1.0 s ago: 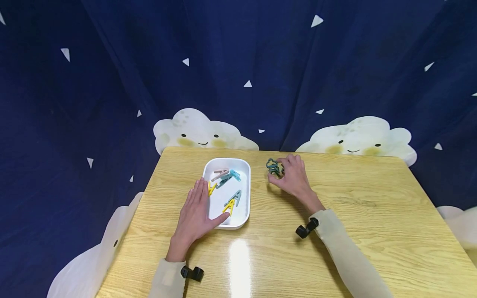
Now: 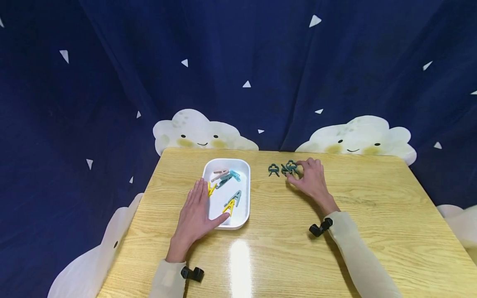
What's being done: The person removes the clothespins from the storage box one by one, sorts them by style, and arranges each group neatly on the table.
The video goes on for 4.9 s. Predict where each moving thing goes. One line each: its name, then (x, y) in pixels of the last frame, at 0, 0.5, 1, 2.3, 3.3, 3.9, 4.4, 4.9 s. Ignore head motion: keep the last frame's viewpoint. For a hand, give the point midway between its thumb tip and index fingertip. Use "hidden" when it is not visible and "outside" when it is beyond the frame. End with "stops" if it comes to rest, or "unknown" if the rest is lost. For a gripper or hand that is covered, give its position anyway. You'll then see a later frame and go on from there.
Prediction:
right hand: (294, 170) (301, 171) (302, 172) (301, 172) (255, 174) (228, 177) (226, 181) (227, 177)

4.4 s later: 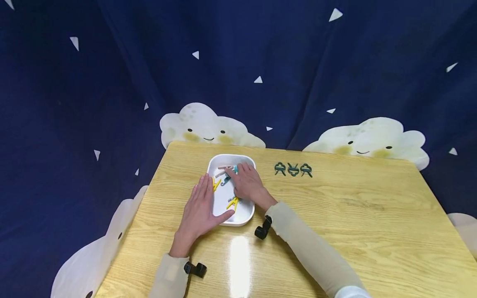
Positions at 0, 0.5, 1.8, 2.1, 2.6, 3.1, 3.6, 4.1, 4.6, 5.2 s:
pink clothespin: (224, 171) (224, 170) hidden (223, 175) (227, 175) (231, 175) stops

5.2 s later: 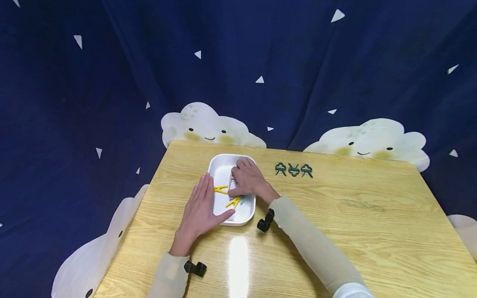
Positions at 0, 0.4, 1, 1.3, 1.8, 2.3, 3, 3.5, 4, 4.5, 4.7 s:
pink clothespin: (232, 178) (232, 177) (234, 172) (239, 169) (254, 169) (268, 171) (277, 179) (281, 182) stops
right hand: (235, 186) (235, 184) (233, 176) (238, 174) (252, 174) (267, 174) (276, 183) (280, 186) (280, 186) (273, 180) (266, 177)

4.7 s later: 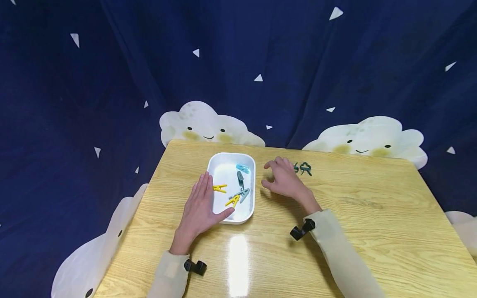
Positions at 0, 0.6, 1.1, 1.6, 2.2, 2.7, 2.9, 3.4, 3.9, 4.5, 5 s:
right hand: (265, 175) (242, 181) (246, 179) (240, 182) (233, 183) stops

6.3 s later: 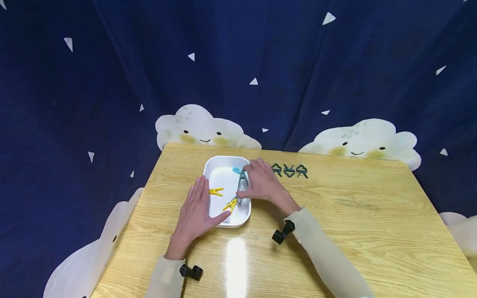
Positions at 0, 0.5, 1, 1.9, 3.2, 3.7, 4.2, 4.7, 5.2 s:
dark teal clothespin: (243, 178) (253, 178) (264, 180) (288, 182) (292, 185) stops
right hand: (243, 183) (253, 182) (263, 183) (287, 185) (291, 188) (288, 186) (272, 187) (250, 193) (239, 196)

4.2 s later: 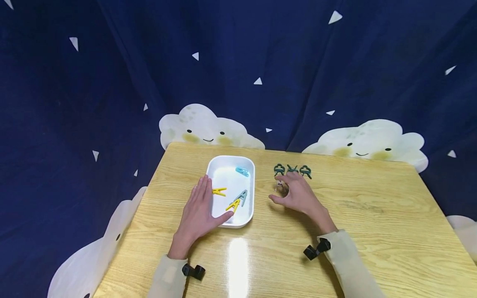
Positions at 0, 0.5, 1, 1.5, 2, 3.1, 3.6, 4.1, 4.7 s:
pale gray-blue clothespin: (242, 196) (242, 196) (243, 195) (237, 198) (234, 197) (223, 190) (221, 193) stops
right hand: (275, 188) (253, 194) (242, 196) (242, 199) (244, 195) (233, 200) (226, 201) (222, 198) (219, 198)

